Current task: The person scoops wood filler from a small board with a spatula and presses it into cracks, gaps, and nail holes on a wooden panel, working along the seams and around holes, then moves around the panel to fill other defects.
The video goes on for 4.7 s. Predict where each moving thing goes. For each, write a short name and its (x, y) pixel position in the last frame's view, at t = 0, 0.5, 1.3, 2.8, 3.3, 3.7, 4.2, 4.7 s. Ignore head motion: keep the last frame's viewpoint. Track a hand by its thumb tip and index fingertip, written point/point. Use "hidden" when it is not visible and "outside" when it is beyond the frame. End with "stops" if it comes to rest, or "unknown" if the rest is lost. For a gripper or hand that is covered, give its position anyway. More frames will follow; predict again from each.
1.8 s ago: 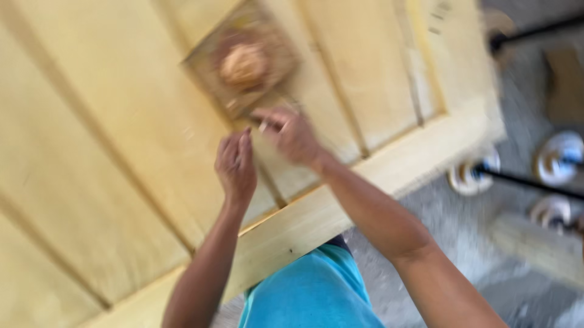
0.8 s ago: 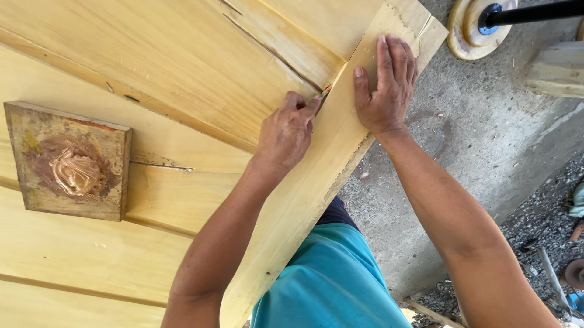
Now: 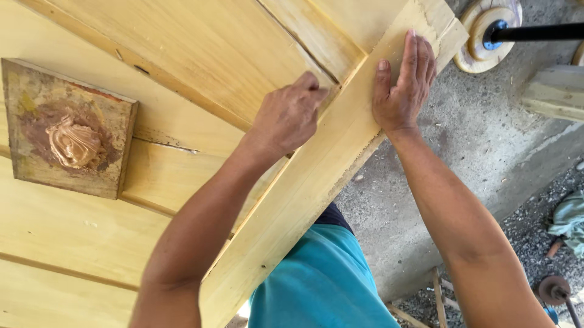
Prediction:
thin metal spatula: (306, 109) (314, 107) (321, 99) (288, 129) (279, 138) (278, 139) (278, 145) (271, 154)
left hand: (320, 100)/(335, 89) (328, 96)/(335, 91) (337, 90)/(346, 78) (298, 130)/(312, 102) (300, 128)/(313, 116) (308, 127)/(319, 113) (305, 130)/(316, 115) (293, 141)/(306, 123)

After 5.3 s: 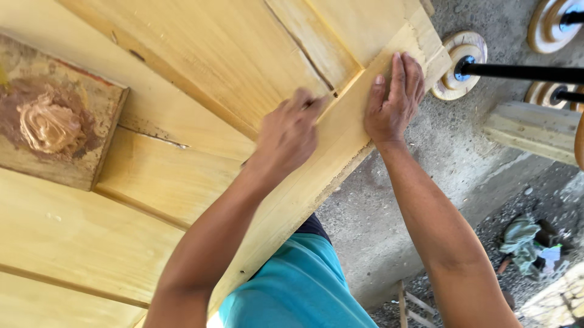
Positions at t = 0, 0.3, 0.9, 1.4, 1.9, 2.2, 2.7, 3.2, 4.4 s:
thin metal spatula: (290, 128) (310, 116) (319, 105) (271, 158) (214, 183) (129, 134) (124, 146) (353, 74) (317, 69)
left hand: (308, 123)/(325, 99) (330, 114)/(334, 99) (335, 105)/(344, 79) (291, 150)/(303, 132) (190, 200)/(180, 183) (124, 190)/(92, 179) (133, 182)/(103, 169) (209, 246)/(189, 247) (237, 211)/(206, 219)
right hand: (380, 68)/(398, 41) (380, 71)/(397, 45) (380, 73)/(397, 47) (381, 65)/(400, 36) (212, 181)/(203, 170) (141, 143)/(108, 132) (117, 149)/(96, 138) (336, 99)/(322, 103) (304, 114)/(298, 131)

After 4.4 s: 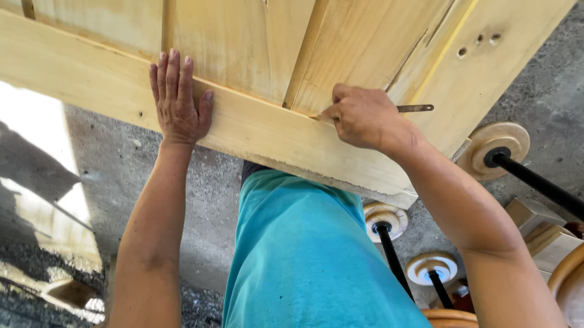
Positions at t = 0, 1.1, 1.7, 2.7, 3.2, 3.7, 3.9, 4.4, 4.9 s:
thin metal spatula: (374, 112) (387, 125) (400, 120) (383, 125) (352, 122) (355, 122) (348, 118) (376, 124) (443, 157)
right hand: (332, 117)/(313, 118) (354, 130)/(336, 126) (359, 125)/(344, 124) (345, 125)/(337, 125) (327, 123)/(315, 121) (316, 118)/(308, 120) (318, 116)/(308, 117) (341, 119)/(328, 118) (434, 162)/(434, 148)

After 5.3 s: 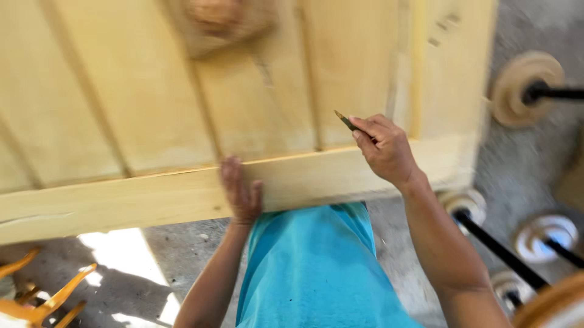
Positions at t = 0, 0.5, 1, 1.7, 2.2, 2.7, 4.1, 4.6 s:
thin metal spatula: (360, 133) (277, 60) (274, 58) (409, 174) (468, 156) (464, 154) (472, 145) (473, 147)
left hand: (256, 180)/(237, 160) (180, 104)/(156, 74) (183, 104)/(159, 77) (184, 118)/(169, 98) (261, 170)/(247, 150) (257, 168)/(242, 147) stops
right hand: (356, 133)/(352, 120) (251, 46)/(244, 34) (247, 38)/(239, 28) (396, 164)/(395, 151) (441, 152)/(431, 146) (434, 150)/(424, 145) (441, 147)/(429, 146) (443, 148)/(431, 144)

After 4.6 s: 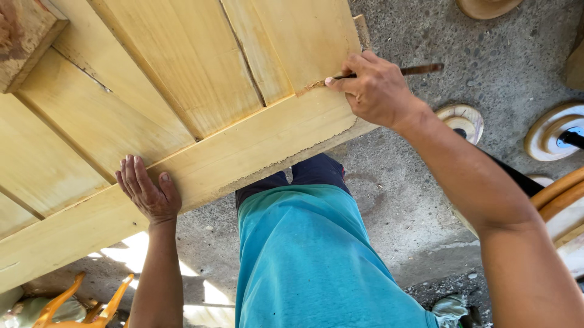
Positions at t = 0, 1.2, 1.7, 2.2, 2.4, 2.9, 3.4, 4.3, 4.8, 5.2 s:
thin metal spatula: (376, 76) (346, 131) (366, 124) (370, 112) (385, 96) (381, 80) (377, 79) (415, 56) (421, 45) (421, 69)
right hand: (344, 88)/(329, 88) (323, 113)/(315, 98) (348, 99)/(344, 87) (352, 105)/(343, 92) (355, 90)/(342, 83) (364, 79)/(349, 69) (350, 83)/(335, 80) (374, 69)/(361, 66) (382, 55)/(369, 62) (384, 68)/(370, 65)

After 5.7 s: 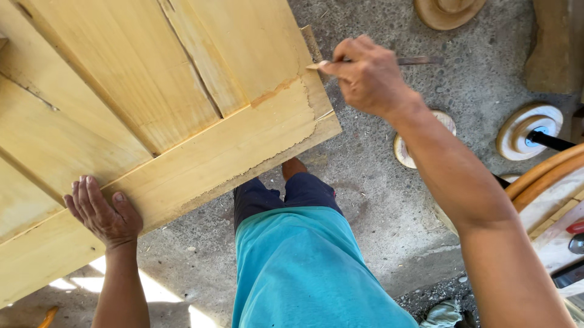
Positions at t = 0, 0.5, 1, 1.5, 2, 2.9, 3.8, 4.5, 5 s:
thin metal spatula: (374, 63) (373, 53) (371, 53) (374, 53) (317, 134) (229, 167) outside (120, 153) (250, 171)
left hand: (117, 191)/(93, 175) (117, 192)/(90, 178) (116, 192)/(90, 178) (117, 191)/(90, 177) (120, 189)/(96, 174) (32, 167)/outside (10, 111)/outside (16, 114)/outside outside
right hand: (337, 71)/(324, 73) (340, 69)/(325, 73) (338, 70)/(322, 73) (335, 61)/(321, 61) (297, 114)/(291, 97) (224, 164)/(223, 149) outside (113, 150)/(100, 141) (245, 169)/(243, 157)

